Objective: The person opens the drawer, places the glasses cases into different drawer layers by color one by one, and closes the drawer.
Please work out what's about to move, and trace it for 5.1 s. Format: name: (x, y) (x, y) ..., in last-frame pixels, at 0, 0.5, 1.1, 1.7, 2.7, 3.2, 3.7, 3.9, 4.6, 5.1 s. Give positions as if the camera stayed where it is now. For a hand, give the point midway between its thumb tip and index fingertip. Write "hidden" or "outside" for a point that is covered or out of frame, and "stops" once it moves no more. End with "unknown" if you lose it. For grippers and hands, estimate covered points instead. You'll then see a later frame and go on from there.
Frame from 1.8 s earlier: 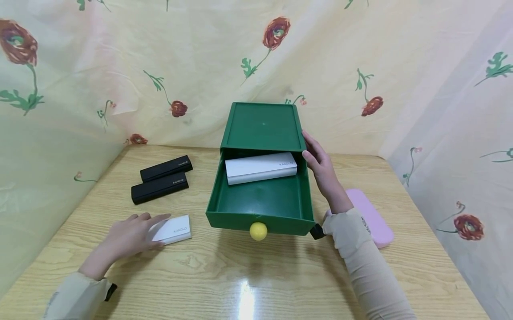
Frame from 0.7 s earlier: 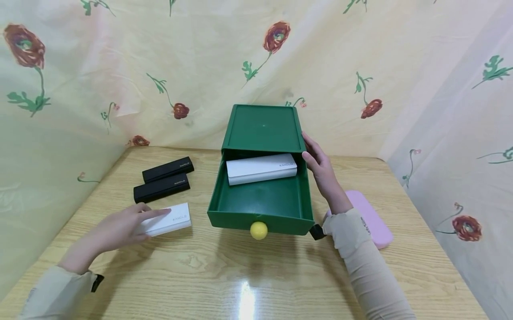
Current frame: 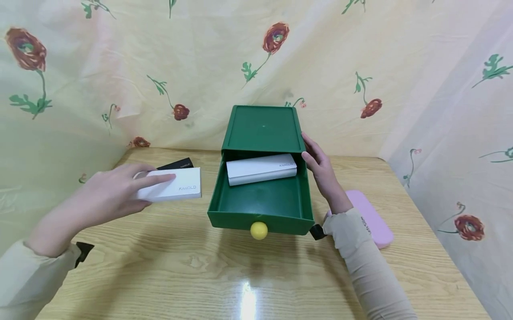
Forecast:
white glasses case: (167, 185) (199, 173) (252, 183) (269, 189) (265, 192) stops
left hand: (168, 194) (202, 180) (249, 184) (271, 190) (273, 195) (274, 196) (274, 195) (271, 191) (267, 195) (262, 215)

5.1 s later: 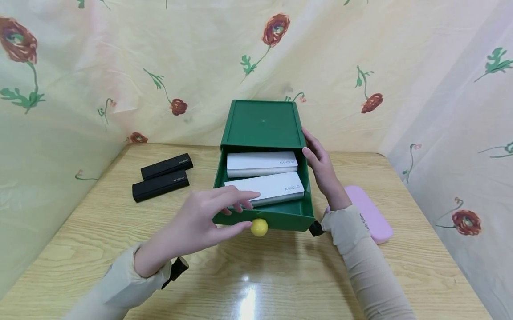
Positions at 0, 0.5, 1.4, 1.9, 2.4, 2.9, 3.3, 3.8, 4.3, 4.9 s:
green drawer with yellow knob: (261, 195) (261, 195) (261, 195) (261, 195) (261, 195) (262, 190) (262, 186) (262, 184) (263, 180) (263, 177)
left hand: (263, 212) (261, 225) (262, 245) (266, 240) (269, 236) (270, 229) (270, 225) (270, 222) (272, 216) (272, 209)

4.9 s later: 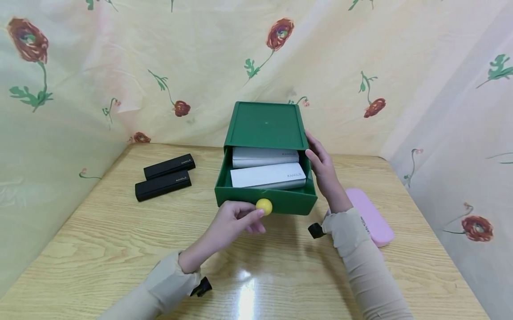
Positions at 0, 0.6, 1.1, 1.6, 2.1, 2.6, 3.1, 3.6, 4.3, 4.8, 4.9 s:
green drawer with yellow knob: (265, 182) (267, 178) (267, 173) (268, 167) (267, 163) (267, 161) stops
left hand: (274, 214) (275, 206) (277, 195) (277, 183) (276, 177) (277, 173) stops

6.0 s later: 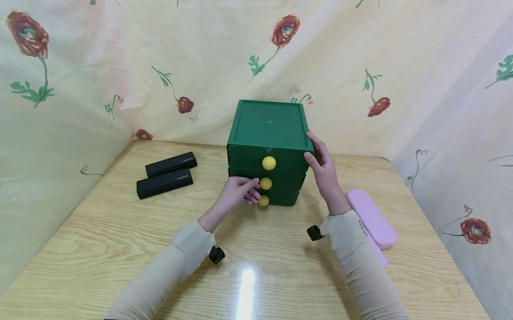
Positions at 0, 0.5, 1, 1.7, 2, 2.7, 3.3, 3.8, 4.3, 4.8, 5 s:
green drawer with yellow knob: (267, 180) (267, 181) (267, 181) (266, 183) (266, 184) (266, 186) (266, 189) (264, 191) (265, 195) stops
left hand: (268, 185) (274, 187) (276, 188) (275, 190) (275, 193) (275, 198) (275, 204) (274, 209) (274, 217) (274, 223) (274, 225)

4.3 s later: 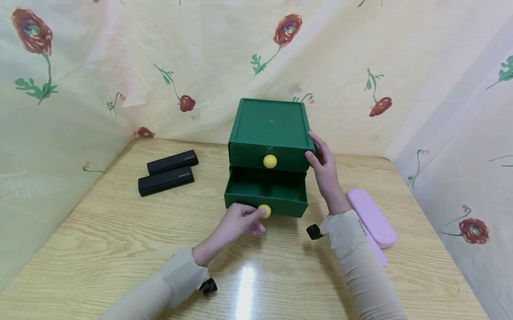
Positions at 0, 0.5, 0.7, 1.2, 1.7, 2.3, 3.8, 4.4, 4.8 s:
green drawer with yellow knob: (266, 193) (266, 195) (266, 196) (264, 197) (262, 197) (263, 199) (263, 208) stops

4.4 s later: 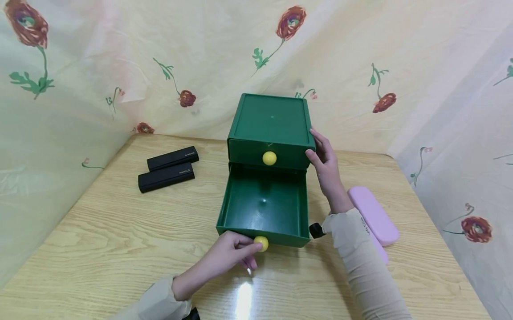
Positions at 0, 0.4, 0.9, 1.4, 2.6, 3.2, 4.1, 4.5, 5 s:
left hand: (270, 251) (260, 248) (236, 238) (216, 228) (201, 175) (198, 166) (187, 169) (180, 173) (184, 179)

